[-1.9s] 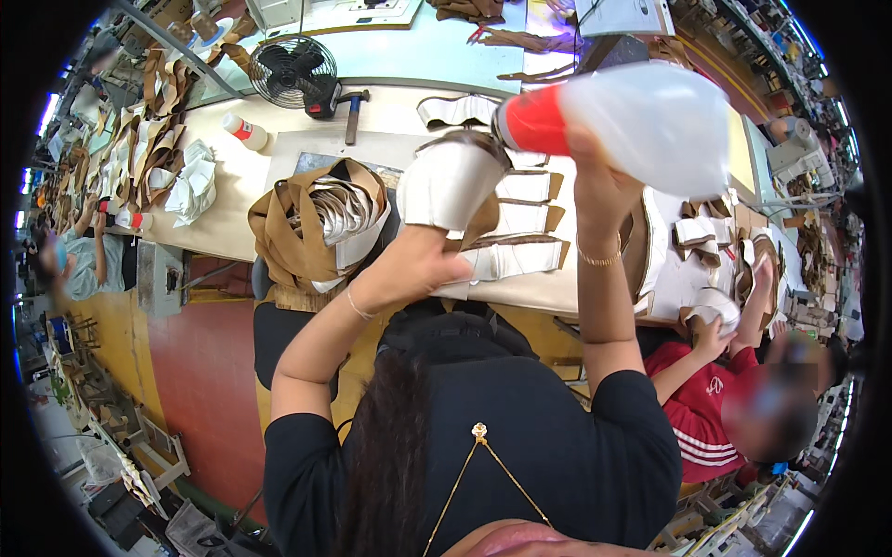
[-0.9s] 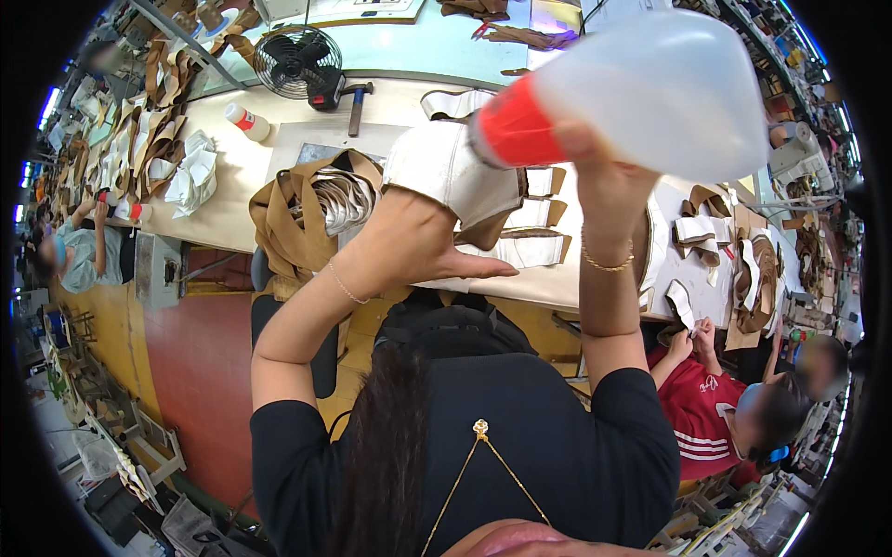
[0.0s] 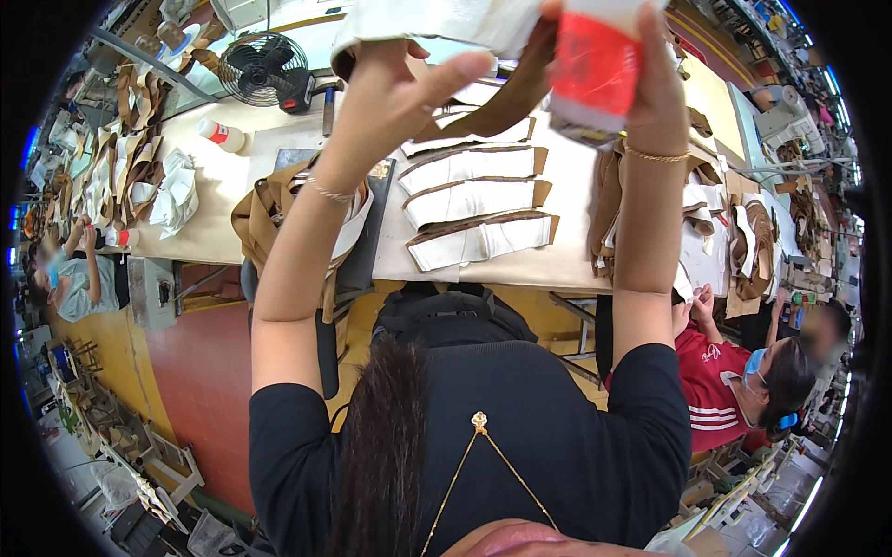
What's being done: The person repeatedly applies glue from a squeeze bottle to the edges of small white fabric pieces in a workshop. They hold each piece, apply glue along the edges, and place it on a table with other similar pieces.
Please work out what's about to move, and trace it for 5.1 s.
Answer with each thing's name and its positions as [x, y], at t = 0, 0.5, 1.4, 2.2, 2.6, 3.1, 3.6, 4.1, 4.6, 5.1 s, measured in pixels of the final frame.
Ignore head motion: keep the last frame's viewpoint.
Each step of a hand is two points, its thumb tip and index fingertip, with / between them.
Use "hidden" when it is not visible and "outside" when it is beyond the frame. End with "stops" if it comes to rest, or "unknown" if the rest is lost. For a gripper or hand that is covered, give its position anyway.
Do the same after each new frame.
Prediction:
translucent glue squeeze bottle with red band: [599, 49] [668, 87] [561, 122] [563, 170] [481, 117] [571, 22] [561, 64] [571, 76] [534, 243] [612, 53]
white fabric piece with brown edge: [453, 21] [507, 96] [488, 113] stops
white fabric piece with brown edge: hidden hidden hidden [332, 183] [257, 190] [370, 165] [405, 134] [415, 133] [395, 109] [420, 145]
left hand: [487, 74]/[431, 53] [481, 194]/[468, 171] [382, 153]/[383, 139] [315, 172]/[323, 166] [215, 166]/[236, 140] [313, 138]/[342, 114] [330, 124]/[402, 96] [299, 134]/[413, 93] [277, 135]/[392, 81] [298, 140]/[411, 103]
right hand: outside [691, 94]/[639, 80] [557, 122]/[551, 120] [560, 178]/[553, 158] [484, 128]/[461, 103] [516, 28]/[527, 3] [476, 88]/[507, 52] [497, 108]/[507, 68] [455, 228]/[467, 144] [530, 58]/[547, 41]

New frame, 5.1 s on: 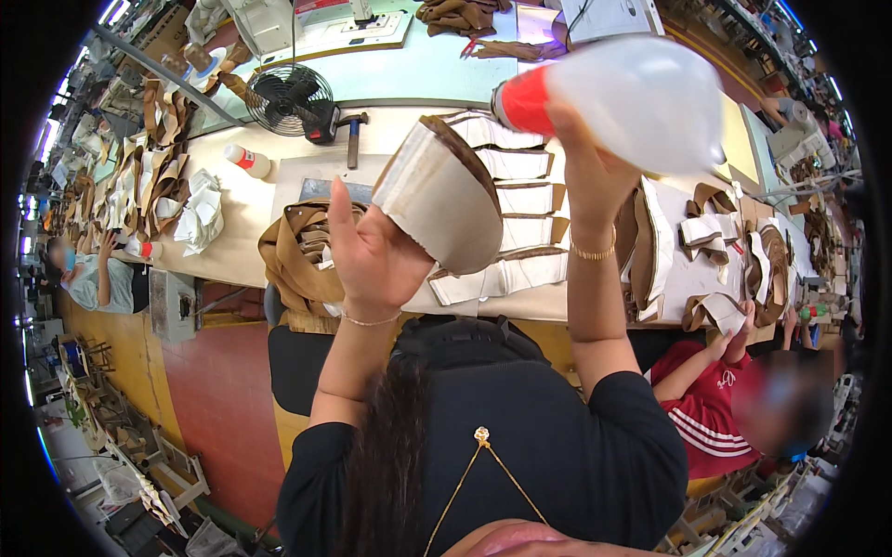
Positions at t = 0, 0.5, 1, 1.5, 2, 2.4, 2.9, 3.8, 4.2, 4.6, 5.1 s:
translucent glue squeeze bottle with red band: [620, 103] [661, 115] [573, 141] [630, 115] [597, 149] [538, 153] [568, 173] [577, 136] [589, 142] [620, 122] [557, 157]
white fabric piece with brown edge: [440, 195] [410, 175] [420, 186] [424, 174] [427, 197] [415, 167] [425, 173] [419, 196] [421, 198] [417, 203] [405, 199]
left hand: [327, 185]/[432, 154] [302, 152]/[395, 122] [329, 171]/[408, 149] [321, 156]/[403, 136] [336, 187]/[424, 169] [335, 185]/[439, 166] [318, 193]/[433, 154] [313, 198]/[406, 167] [320, 198]/[409, 167] [326, 193]/[416, 168] [309, 203]/[415, 165]
right hand: [543, 111]/[559, 92] [624, 104]/[650, 91] [494, 115]/[520, 79] [561, 118]/[585, 94] [525, 171]/[547, 124] [464, 187]/[489, 134] [484, 180]/[502, 145] [495, 166]/[514, 121] [512, 138]/[535, 108] [578, 133]/[591, 113] [484, 184]/[513, 135]

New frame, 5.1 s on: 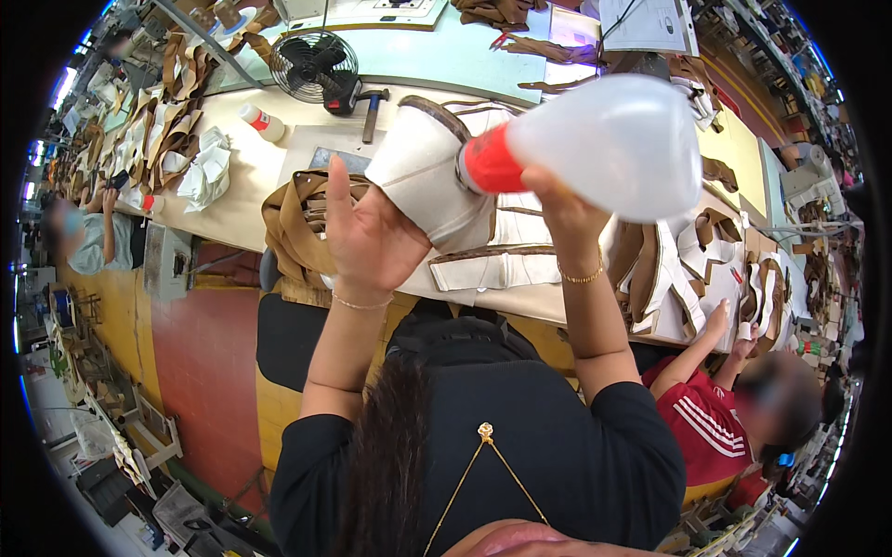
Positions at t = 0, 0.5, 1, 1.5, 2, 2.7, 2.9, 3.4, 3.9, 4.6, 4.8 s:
translucent glue squeeze bottle with red band: [588, 149] [581, 155] [580, 181] [630, 182] [678, 174] [629, 212] [644, 204] [606, 225] [580, 240] [655, 201] [577, 227]
white fabric piece with brown edge: [425, 171] [437, 162] [422, 154] [437, 182] [464, 183] [464, 201] [457, 191] [457, 179] [454, 161] [451, 215] [443, 208]
left hand: [326, 162]/[440, 139] [339, 152]/[471, 136] [302, 168]/[444, 127] [316, 159]/[438, 135] [329, 139]/[464, 137] [369, 167]/[473, 164] [357, 162]/[458, 156] [376, 156]/[492, 154] [359, 150]/[500, 161] [367, 177]/[455, 173] [346, 184]/[438, 173]
right hand: [513, 164]/[547, 121] [504, 195]/[518, 142] [509, 198]/[525, 162] [559, 170]/[576, 135] [597, 180]/[629, 124] [576, 188]/[610, 162] [571, 190]/[601, 152] [542, 219]/[573, 174] [510, 232]/[538, 173] [590, 204]/[622, 175] [515, 221]/[538, 182]

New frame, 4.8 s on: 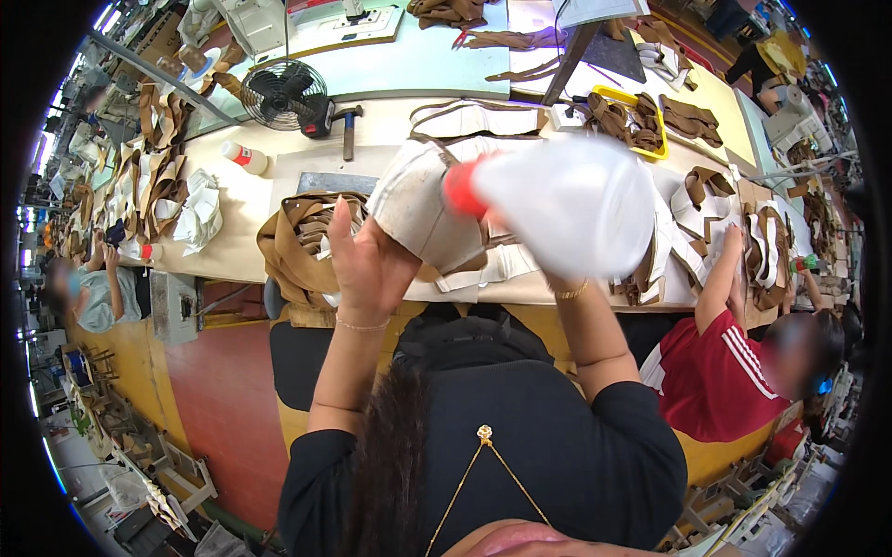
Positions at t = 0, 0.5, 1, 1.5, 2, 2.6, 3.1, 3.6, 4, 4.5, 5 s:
translucent glue squeeze bottle with red band: [555, 201] [613, 176] [567, 250] [609, 158] [598, 189] [644, 129] [601, 103] [589, 56] [563, 134] [562, 176] [593, 129]
white fabric piece with brown edge: [422, 206] [432, 203] [445, 164] [453, 174] [440, 156] [436, 159] [442, 172] [448, 166] [435, 148] [416, 144] [433, 167]
left hand: [326, 197]/[413, 174] [332, 207]/[421, 175] [324, 189]/[453, 155] [313, 179]/[450, 142] [298, 179]/[435, 130] [312, 140]/[421, 111] [336, 161]/[433, 142] [342, 169]/[440, 149] [324, 154]/[455, 121] [303, 166]/[436, 120] [296, 181]/[419, 137]
right hand: [493, 206]/[508, 164] [543, 166]/[567, 125] [507, 195]/[525, 153] [530, 176]/[535, 148] [545, 164]/[551, 125] [594, 123]/[620, 98] [526, 118]/[547, 80] [530, 84]/[539, 62] [493, 162]/[509, 125] [484, 183]/[488, 151] [516, 158]/[527, 114]

